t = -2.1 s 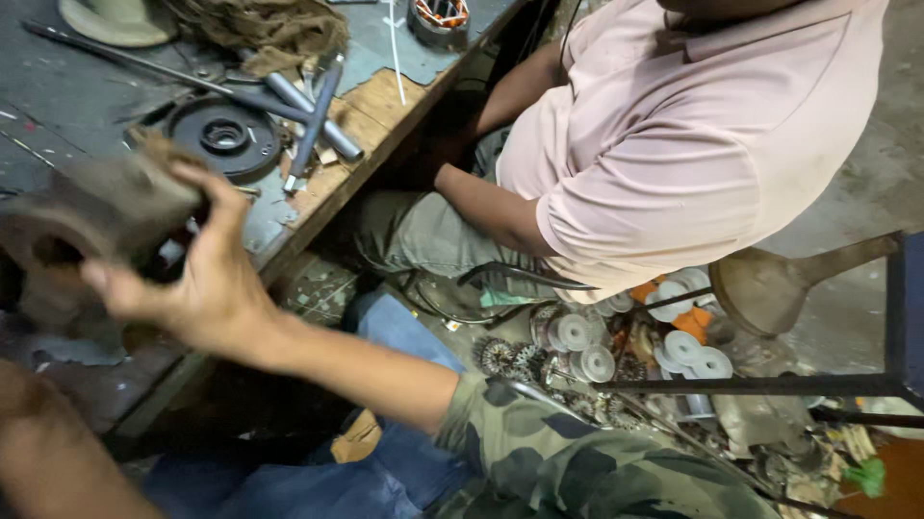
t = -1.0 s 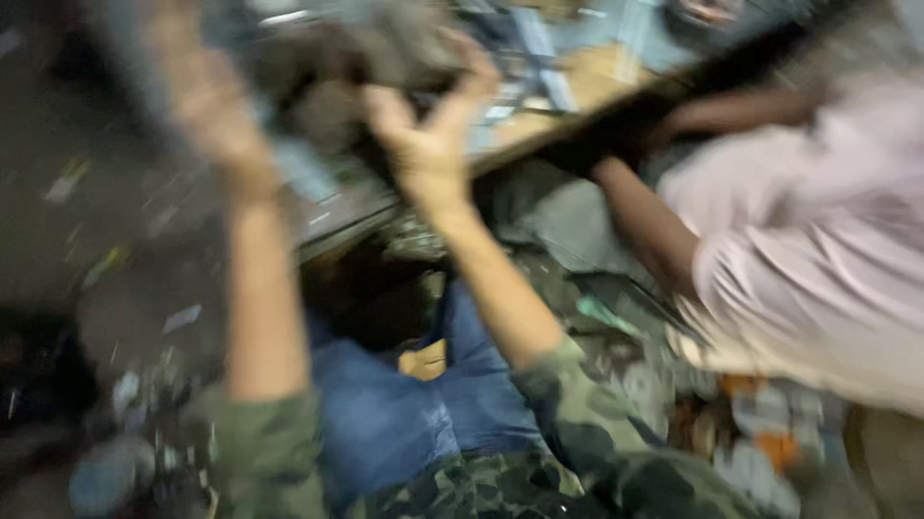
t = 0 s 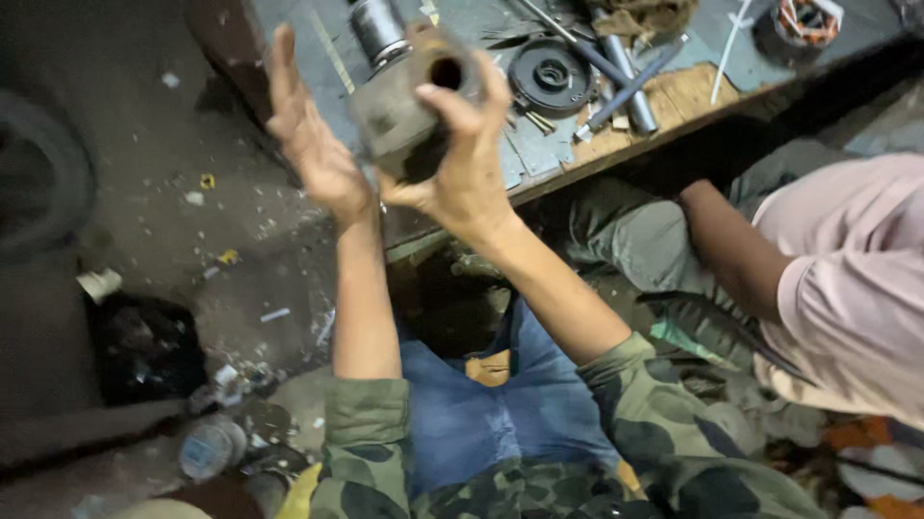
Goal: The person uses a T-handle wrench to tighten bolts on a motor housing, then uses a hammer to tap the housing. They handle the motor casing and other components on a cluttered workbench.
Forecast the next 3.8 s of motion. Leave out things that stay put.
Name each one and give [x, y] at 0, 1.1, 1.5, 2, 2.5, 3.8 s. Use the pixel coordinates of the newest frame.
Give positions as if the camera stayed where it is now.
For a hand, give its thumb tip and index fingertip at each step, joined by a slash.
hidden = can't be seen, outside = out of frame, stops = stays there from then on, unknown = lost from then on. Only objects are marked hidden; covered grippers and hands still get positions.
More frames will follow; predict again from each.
cast metal motor housing with rotor: [407, 104] [419, 129] [409, 131] [411, 133] [420, 135] [449, 117]
T-handle socket wrench: [575, 42] [575, 42] [559, 28] [653, 77] [604, 244] [565, 240]
left hand: [288, 118]/[291, 44] [320, 120]/[365, 80] [319, 117]/[357, 77] [319, 119]/[358, 83] [283, 73]/[330, 46] [439, 112]/[447, 77]
right hand: [373, 174]/[433, 88] [585, 108]/[572, 63] [595, 80]/[599, 45] [708, 131]/[662, 89] [650, 356]/[653, 300] [646, 327]/[627, 296]

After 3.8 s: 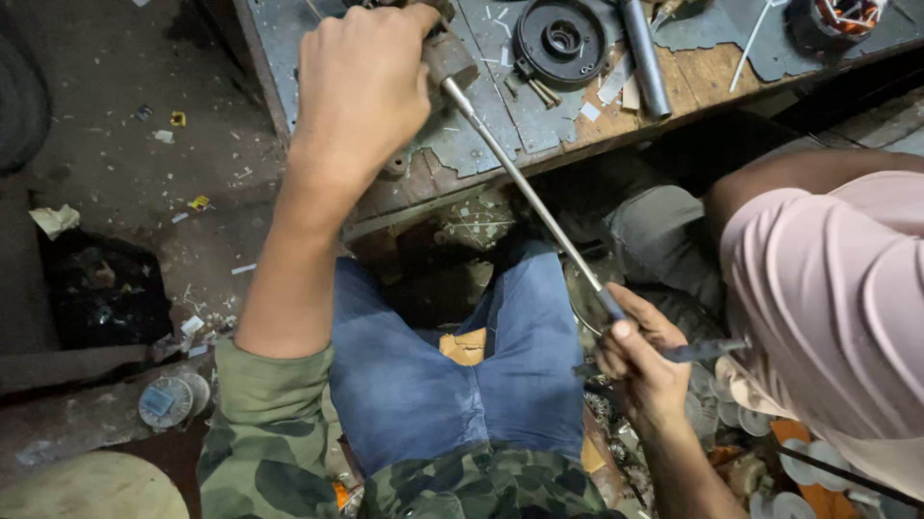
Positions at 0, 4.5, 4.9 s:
cast metal motor housing with rotor: [430, 69] [425, 84] [398, 101]
T-handle socket wrench: [549, 223] [603, 170] [595, 188]
left hand: [419, 61]/[433, 19] [464, 15]/[448, 20] [458, 32]/[448, 24]
right hand: [622, 324]/[607, 289] [695, 240]/[694, 230] [691, 265]/[684, 259]

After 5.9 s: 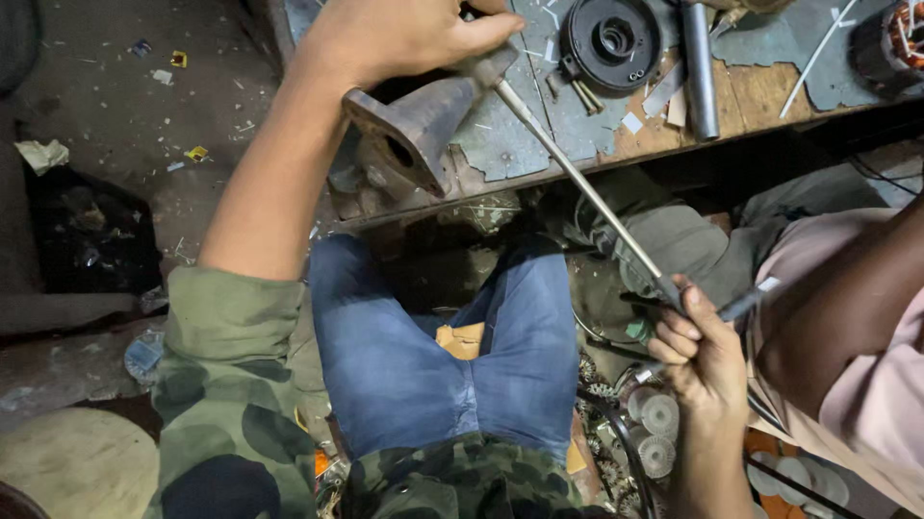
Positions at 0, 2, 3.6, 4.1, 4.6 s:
cast metal motor housing with rotor: [419, 101] hidden hidden [446, 115] [447, 91]
T-handle socket wrench: [595, 199] [628, 207] [626, 189] [632, 182] [631, 173]
right hand: [696, 296]/[678, 285] [752, 296]/[766, 313] [749, 274]/[760, 305] [727, 254]/[742, 280] [717, 296]/[731, 258]

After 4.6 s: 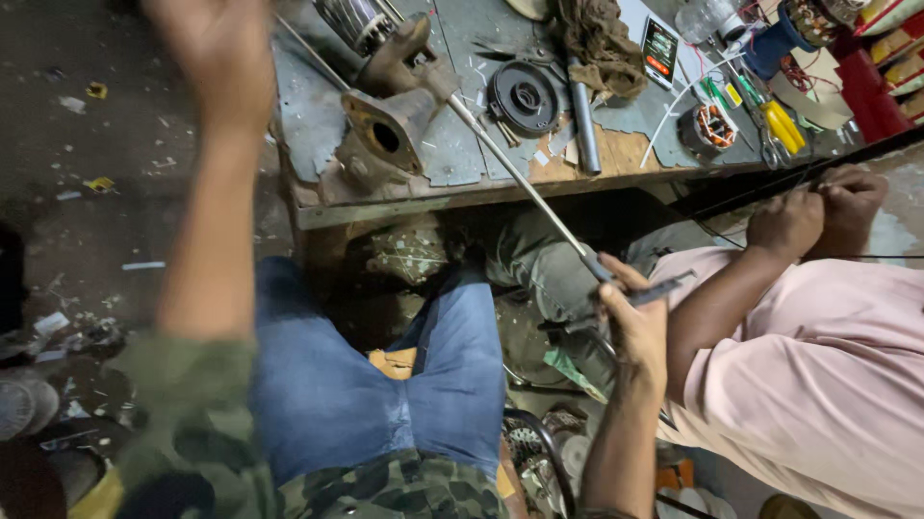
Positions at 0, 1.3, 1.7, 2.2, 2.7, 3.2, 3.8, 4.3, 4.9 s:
T-handle socket wrench: [534, 195] [548, 190] [546, 191] [548, 199] [549, 192] [550, 192] [552, 199] [550, 197] [559, 215]
left hand: [222, 2]/[265, 13] [488, 137]/[498, 125] [486, 138]/[498, 127] [488, 139]/[502, 129] [484, 135]/[495, 124] [482, 134]/[493, 123] [485, 135]/[494, 123] [483, 136]/[490, 124] [497, 150]/[509, 138]
right hand: [601, 289]/[609, 261] [636, 270]/[616, 258] [640, 269]/[617, 261] [621, 299]/[623, 280] [635, 284]/[623, 267] [630, 270]/[621, 254] [633, 287]/[618, 268] [641, 273]/[615, 261] [617, 309]/[626, 288]

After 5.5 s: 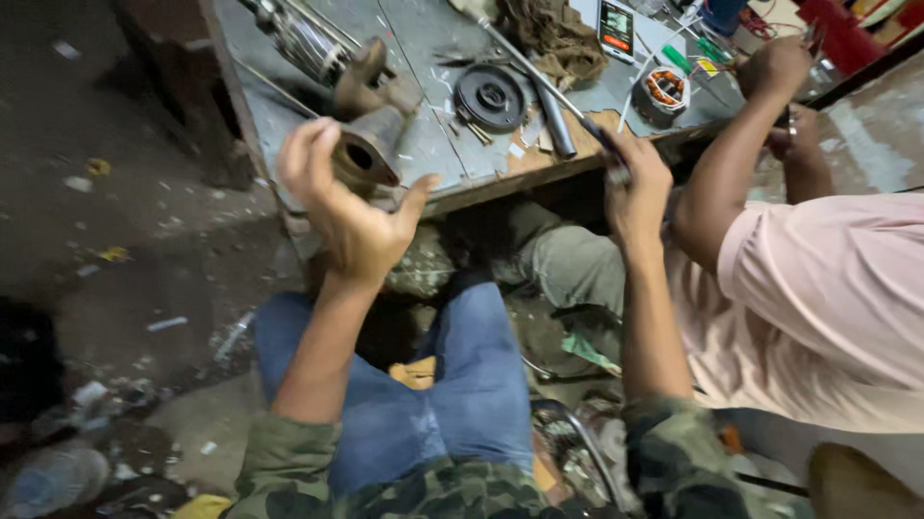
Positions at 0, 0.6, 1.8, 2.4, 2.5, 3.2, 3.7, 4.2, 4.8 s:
T-handle socket wrench: [552, 89] [507, 34] stops
left hand: [435, 177]/[343, 139] [407, 147]/[334, 99] [410, 143]/[340, 100] [414, 212]/[375, 203] [428, 257]/[414, 251] [435, 304]/[425, 308] stops
right hand: [615, 164]/[607, 130] [557, 100]/[582, 47] [421, 104]/[424, 110] [423, 104]/[427, 107] [425, 103]/[427, 106] [407, 131]/[415, 115] [389, 140]/[395, 123] [384, 142]/[396, 120] [391, 137]/[398, 118]

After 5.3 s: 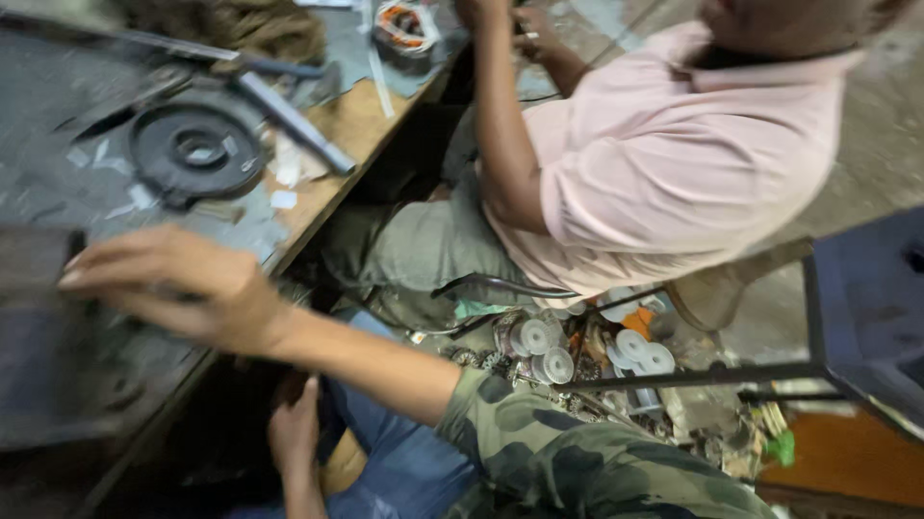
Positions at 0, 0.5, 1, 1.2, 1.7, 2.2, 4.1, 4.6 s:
left hand: [313, 379]/[302, 376] [312, 361]/[317, 378] [296, 354]/[287, 347] [295, 355]/[285, 348] [295, 354]/[287, 369] [306, 363]/[300, 369] [279, 364]/[286, 378] [272, 369]/[275, 371]
right hand: [111, 298]/[92, 274] [113, 245]/[108, 224] [87, 212]/[81, 204] [61, 214]/[64, 207] [95, 203]/[88, 190] [110, 238]/[106, 220] unknown

